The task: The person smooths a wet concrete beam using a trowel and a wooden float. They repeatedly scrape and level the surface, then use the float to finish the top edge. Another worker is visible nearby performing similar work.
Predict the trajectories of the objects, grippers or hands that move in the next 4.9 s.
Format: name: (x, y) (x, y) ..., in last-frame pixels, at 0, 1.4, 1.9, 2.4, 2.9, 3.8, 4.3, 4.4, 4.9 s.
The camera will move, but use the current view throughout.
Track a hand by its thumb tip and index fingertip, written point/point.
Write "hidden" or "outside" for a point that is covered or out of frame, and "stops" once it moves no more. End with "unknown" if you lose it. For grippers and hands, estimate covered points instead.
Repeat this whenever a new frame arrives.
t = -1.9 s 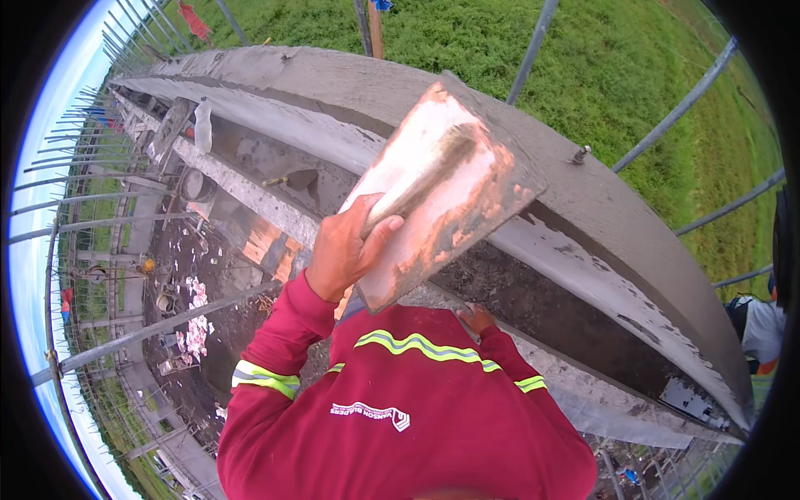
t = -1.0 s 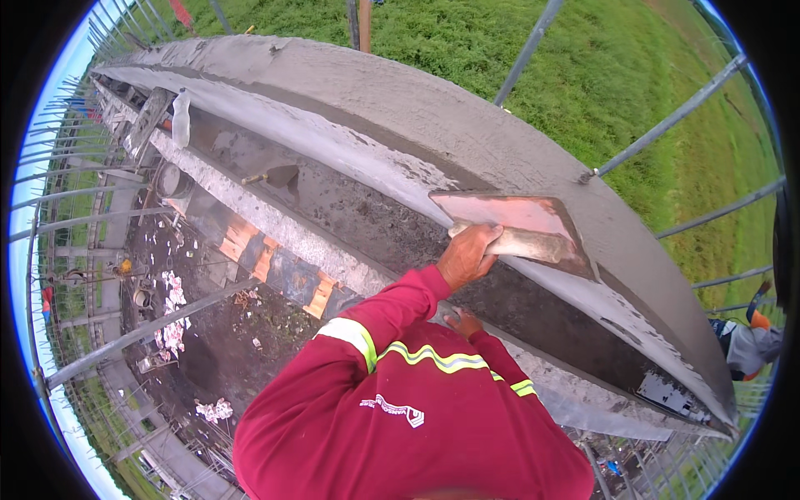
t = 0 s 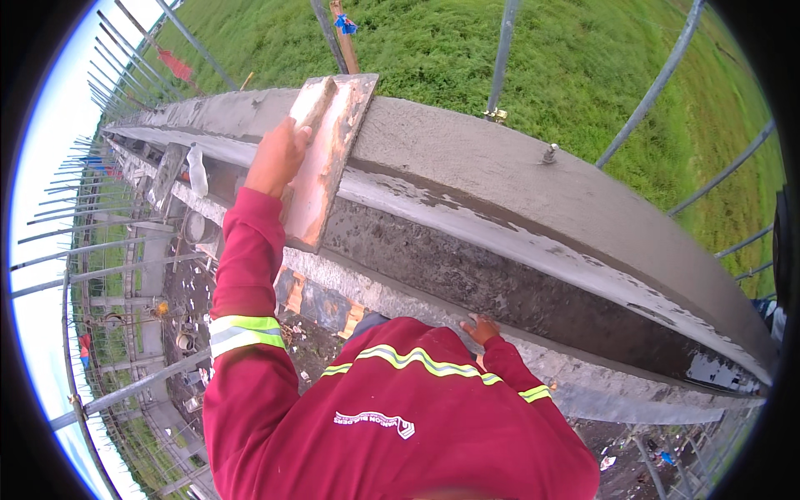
wooden float: (322, 152) (373, 246) (284, 179) (359, 169) (510, 276) (397, 233) (389, 194) (426, 209) (540, 285)
left hand: (309, 129)/(297, 134) (352, 248)/(340, 231) (268, 186)/(278, 187) (355, 183)/(358, 180) (485, 294)/(504, 283) (320, 258)/(319, 251) stops
right hand: (459, 324)/(470, 314) (461, 324)/(471, 312) (462, 323)/(473, 311) (465, 326)/(476, 314) (461, 327)/(474, 312) (410, 235)/(412, 228) (413, 201)/(410, 194) (455, 219)/(449, 211) (553, 298)/(549, 289)

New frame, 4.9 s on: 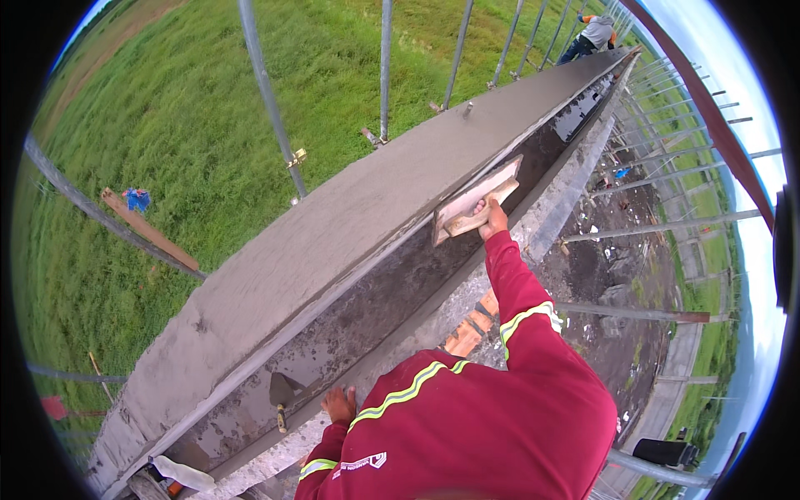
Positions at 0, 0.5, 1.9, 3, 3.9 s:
wooden float: (478, 200) (472, 176) (412, 42) (291, 217) (272, 132)
right hand: (493, 194)/(483, 196) (500, 167)/(488, 167) (414, 33)/(434, 42) (281, 219)/(308, 211) (274, 119)/(296, 118)

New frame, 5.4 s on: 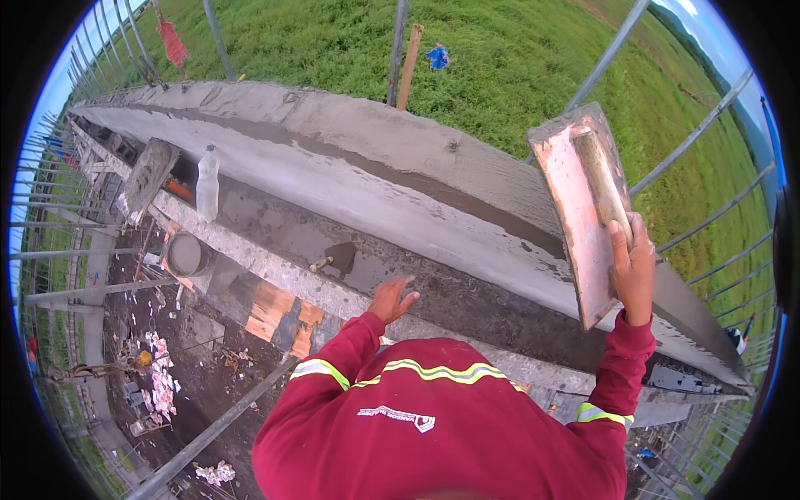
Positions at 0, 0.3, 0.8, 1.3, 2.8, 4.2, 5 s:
wooden float: (588, 206) (420, 186) (307, 240) (486, 263) (346, 142) (327, 135) (341, 135)
left hand: (417, 298)/(410, 280) (422, 321)/(403, 272) (298, 282)/(294, 256) (486, 267)/(471, 254) (334, 126)/(321, 117) (321, 120)/(306, 123) (331, 118)/(315, 119)
right hand: (616, 221)/(618, 217) (454, 241)/(462, 207) (351, 348)/(338, 318) (445, 330)/(444, 329) (443, 348)/(460, 332) stops

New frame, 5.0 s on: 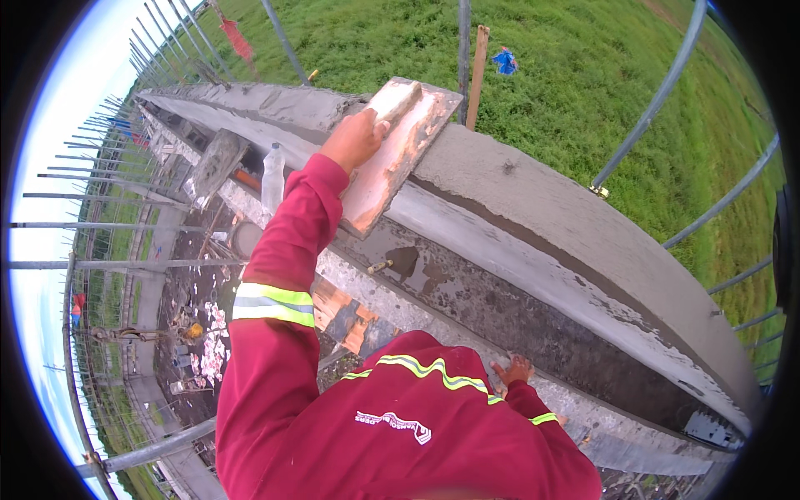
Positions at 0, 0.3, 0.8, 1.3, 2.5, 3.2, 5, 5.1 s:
wooden float: (395, 147) (358, 169) (415, 161) (320, 117) (385, 69) (390, 125) (413, 84) (426, 84)
left hand: (384, 130)/(369, 129) (361, 141)/(346, 145) (401, 145)/(386, 144) (306, 101)/(300, 112) (393, 53)/(369, 63) (402, 113)/(382, 119) (407, 70)/(392, 72) (416, 65)/(403, 67)
right hand: (490, 366)/(510, 354) (490, 366)/(510, 355) (491, 365)/(511, 355) (490, 366)/(510, 356) (461, 354)/(482, 350) (454, 372)/(472, 376) (455, 349)/(478, 346) (455, 348)/(478, 345)

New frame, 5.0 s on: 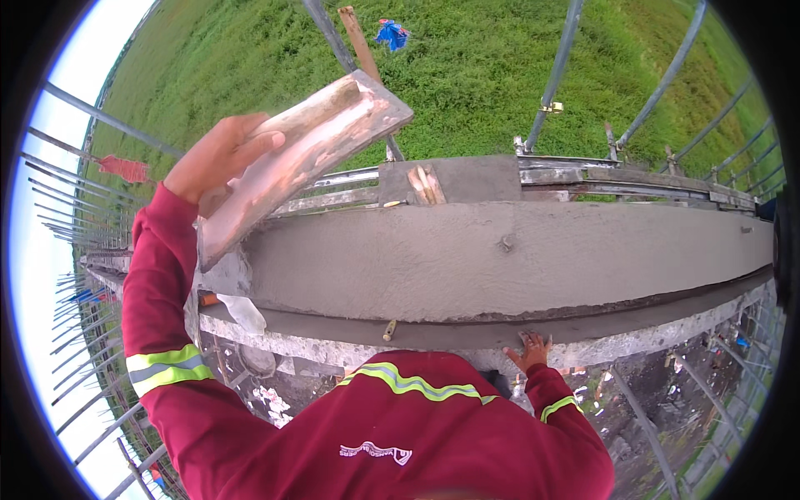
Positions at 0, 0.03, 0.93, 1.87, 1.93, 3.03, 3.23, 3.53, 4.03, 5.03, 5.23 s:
wooden float: (302, 156) (318, 151) (317, 358) (310, 294) (322, 275) (526, 158) (509, 160) (457, 170) (387, 225) (298, 353) (279, 326)
left hand: (283, 149)/(269, 155) (290, 140)/(277, 145) (293, 371)/(276, 353) (285, 293)/(268, 283) (301, 268)/(282, 262) (535, 147)/(515, 115) (529, 155)/(514, 113) (465, 163)/(445, 121) (378, 216)/(355, 192) (282, 357)/(267, 352) (254, 328)/(242, 320)

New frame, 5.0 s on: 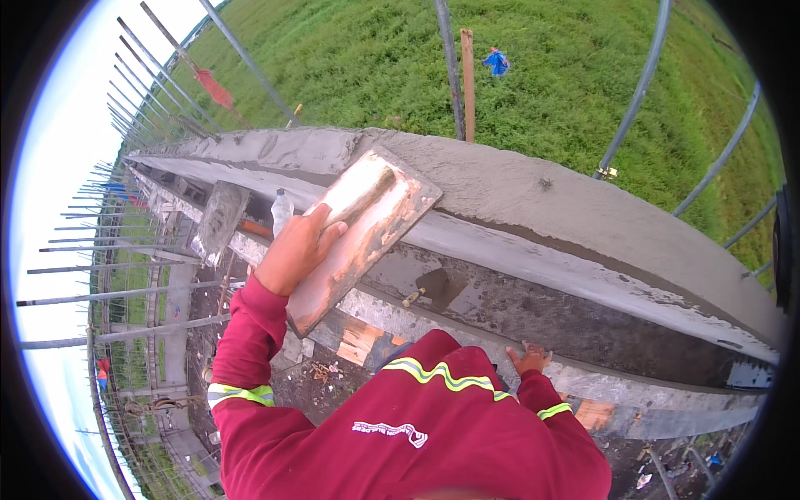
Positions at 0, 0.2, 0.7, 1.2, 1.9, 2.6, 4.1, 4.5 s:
wooden float: (356, 231) (354, 202) (368, 226) (397, 231) (407, 231) (332, 241) (451, 231) (523, 205)
left hand: (342, 226)/(328, 222) (336, 191)/(324, 187) (355, 208)/(342, 203) (384, 207)/(363, 212) (389, 217)/(369, 218) (317, 241)/(318, 244) (434, 236)/(440, 236) (527, 243)/(504, 228)
right hand: (507, 351)/(526, 344) (508, 350)/(527, 343) (507, 348)/(525, 342) (502, 346)/(517, 339) (503, 347)/(519, 339) (506, 350)/(520, 339) (540, 366)/(542, 342) (547, 372)/(548, 349)

